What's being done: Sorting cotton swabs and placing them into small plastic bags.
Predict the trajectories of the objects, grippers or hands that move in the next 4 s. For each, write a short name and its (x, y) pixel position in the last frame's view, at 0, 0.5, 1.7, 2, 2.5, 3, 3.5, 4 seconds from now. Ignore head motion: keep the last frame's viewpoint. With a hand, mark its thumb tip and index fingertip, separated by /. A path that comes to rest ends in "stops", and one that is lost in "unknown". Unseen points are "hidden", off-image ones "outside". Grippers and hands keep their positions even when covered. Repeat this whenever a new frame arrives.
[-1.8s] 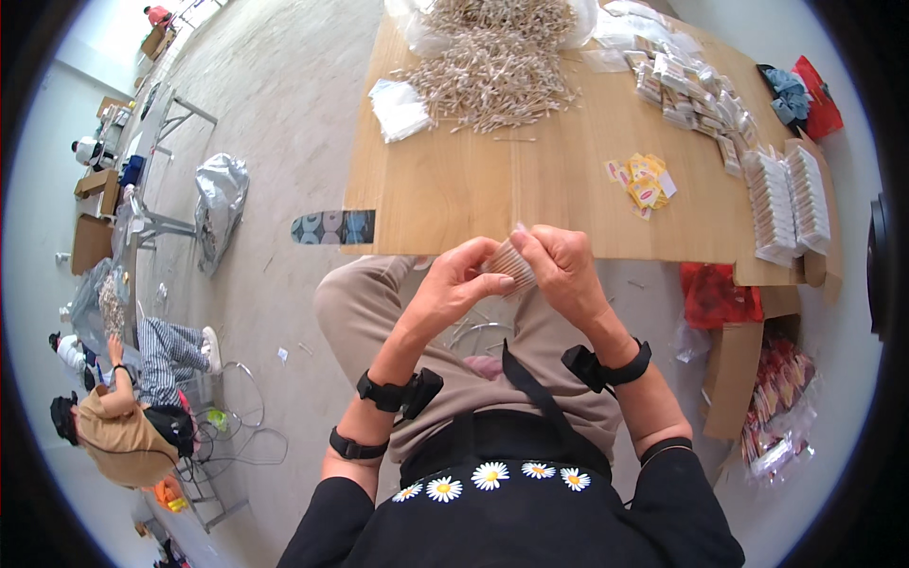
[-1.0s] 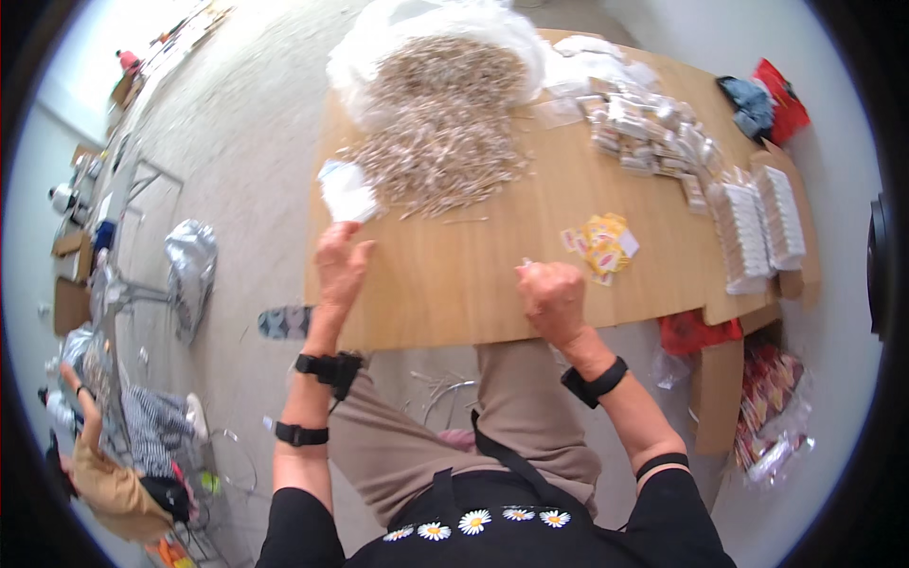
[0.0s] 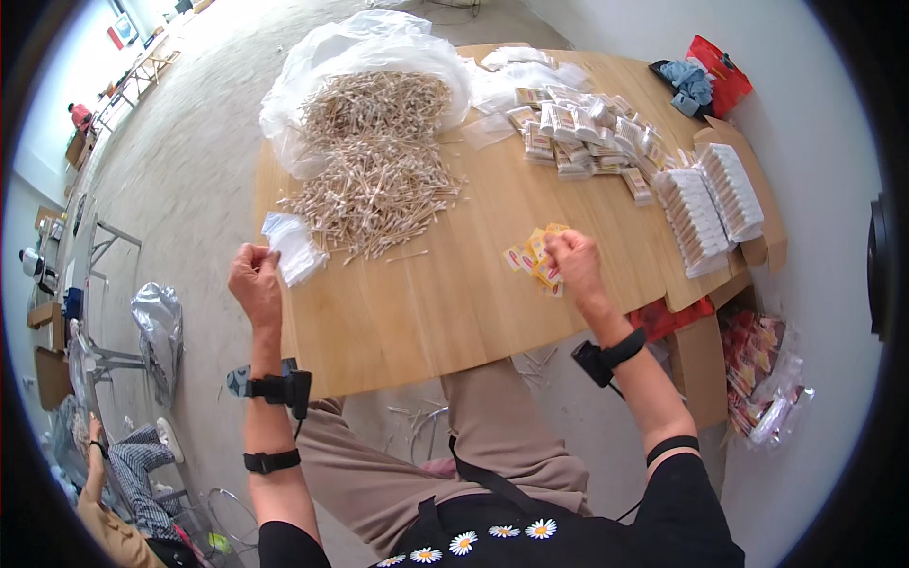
empty small clear plastic bag: (270, 251) (378, 339) (291, 401) (230, 409) (211, 421) (211, 394) (210, 384) (218, 376)
empty small clear plastic bag: (270, 251) (374, 340) (292, 405) (352, 266) (373, 275) (369, 286) stops
left hand: (276, 254)/(271, 258) (387, 369)/(370, 363) (310, 386)/(312, 391) (268, 399)/(269, 402) (236, 408)/(246, 421) (225, 375)/(232, 386) (229, 368)/(234, 378) (238, 363)/(239, 371)
right hand: (548, 238)/(545, 254) (391, 327)/(390, 333) (338, 366)/(344, 376) (393, 248)/(401, 255) (404, 264)/(409, 276) (416, 287)/(426, 301) (415, 290)/(426, 301) (413, 294)/(424, 302)

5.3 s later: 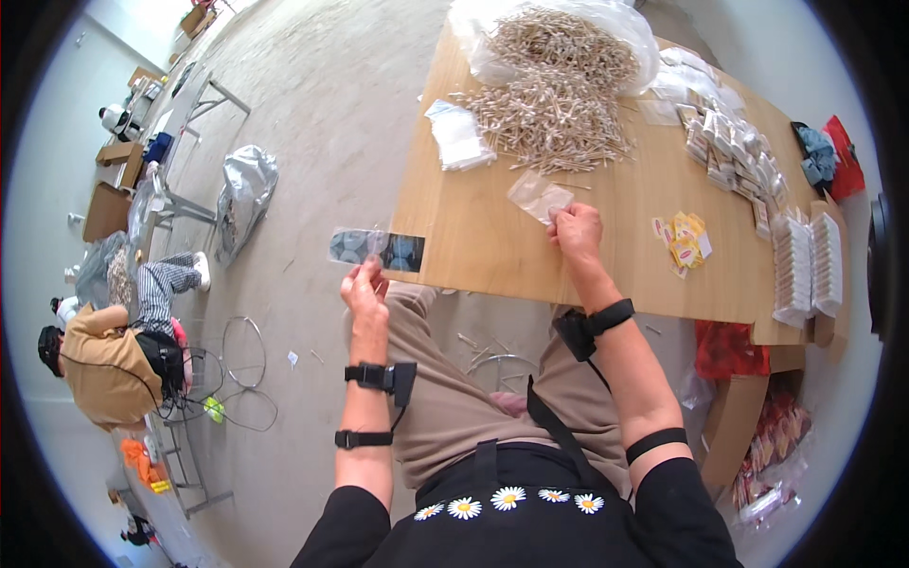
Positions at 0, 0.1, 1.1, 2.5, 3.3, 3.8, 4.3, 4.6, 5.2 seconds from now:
empty small clear plastic bag: (540, 196) (569, 194) (587, 158) (646, 141) stops
small bunch of wooden cotton swabs: hidden hidden hidden (519, 201) (513, 207) (501, 232) (499, 246) (501, 249) (506, 248)
left hand: (371, 258)/(360, 262) (365, 270)/(352, 271) (501, 254)/(479, 220) (505, 253)/(486, 216) (498, 264)/(499, 239) (493, 254)/(489, 250) (492, 254)/(490, 241) (492, 257)/(489, 245) (501, 259)/(496, 251)
right hand: (554, 207)/(556, 219) (581, 207)/(581, 217) (580, 180)/(586, 166) (528, 225)/(530, 190) (538, 221)/(531, 204) (521, 227)/(520, 223) (514, 241)/(512, 237) (516, 239)/(518, 238) (530, 238)/(533, 235)

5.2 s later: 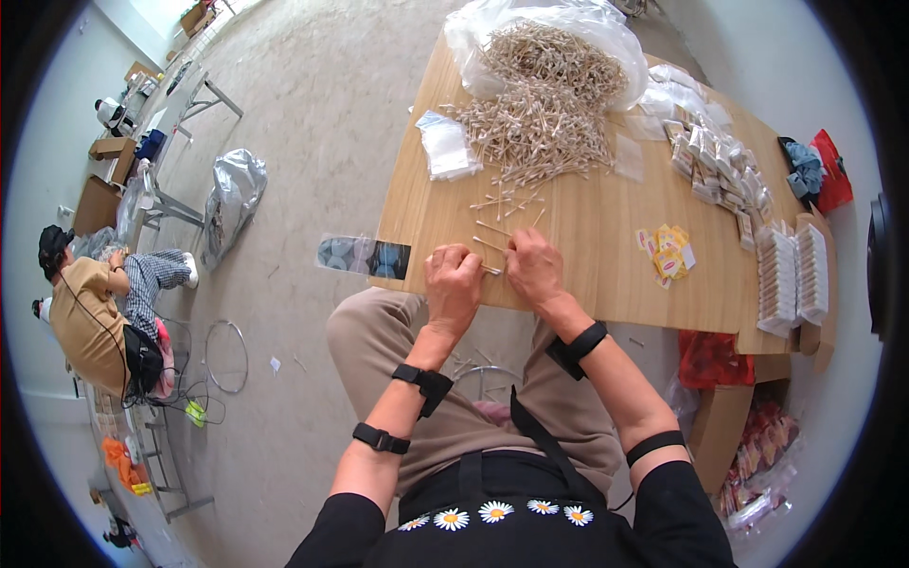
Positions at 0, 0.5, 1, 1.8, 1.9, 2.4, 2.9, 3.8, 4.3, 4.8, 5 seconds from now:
left hand: (483, 270)/(479, 262) (494, 288)/(488, 263) unknown
right hand: (512, 250)/(515, 247) (514, 242)/(512, 234) (508, 259)/(508, 254) (513, 235)/(516, 231) (506, 220)/(510, 215) (531, 234)/(533, 231) (527, 239)/(527, 236) (513, 191)/(513, 189) (542, 225)/(540, 222) (535, 248)/(538, 246) (527, 256)/(532, 254)

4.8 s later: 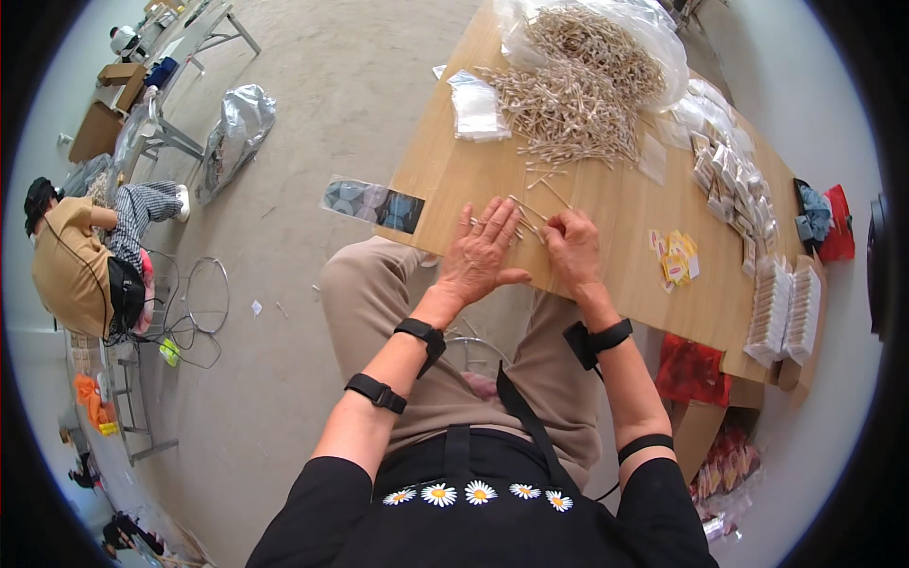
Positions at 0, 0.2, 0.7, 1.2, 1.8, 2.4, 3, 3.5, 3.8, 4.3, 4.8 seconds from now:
right hand: (547, 227)/(551, 225) (538, 233)/(544, 232) (540, 213)/(541, 211) (557, 199)/(554, 199) (550, 181)/(547, 179) (540, 189)/(538, 179) (550, 200)/(551, 196) (537, 201)/(539, 199) (544, 199)/(543, 198) (535, 206)/(532, 204) (548, 178)/(546, 175)

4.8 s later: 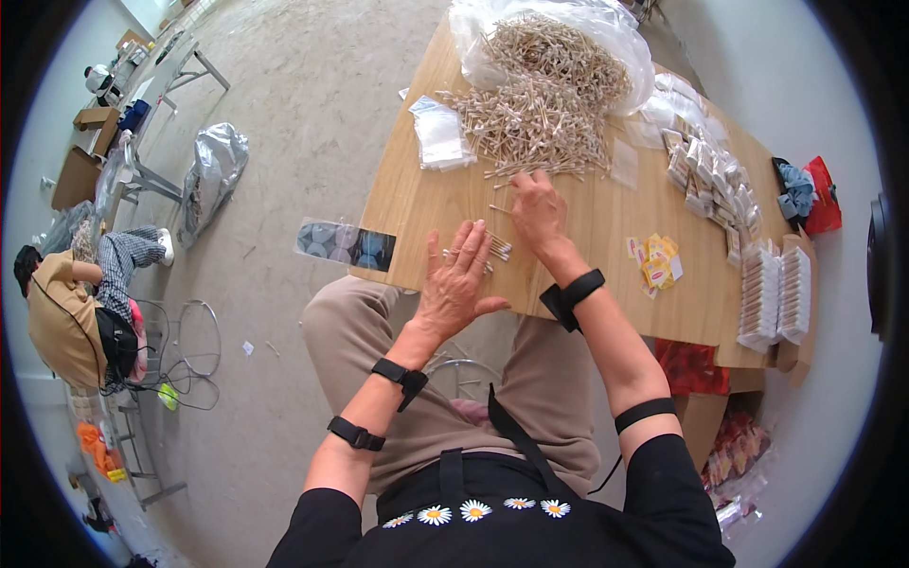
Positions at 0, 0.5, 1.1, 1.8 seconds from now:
right hand: (519, 197)/(517, 193) (512, 206)/(514, 205) (525, 212)/(530, 215) (506, 218)/(503, 218)

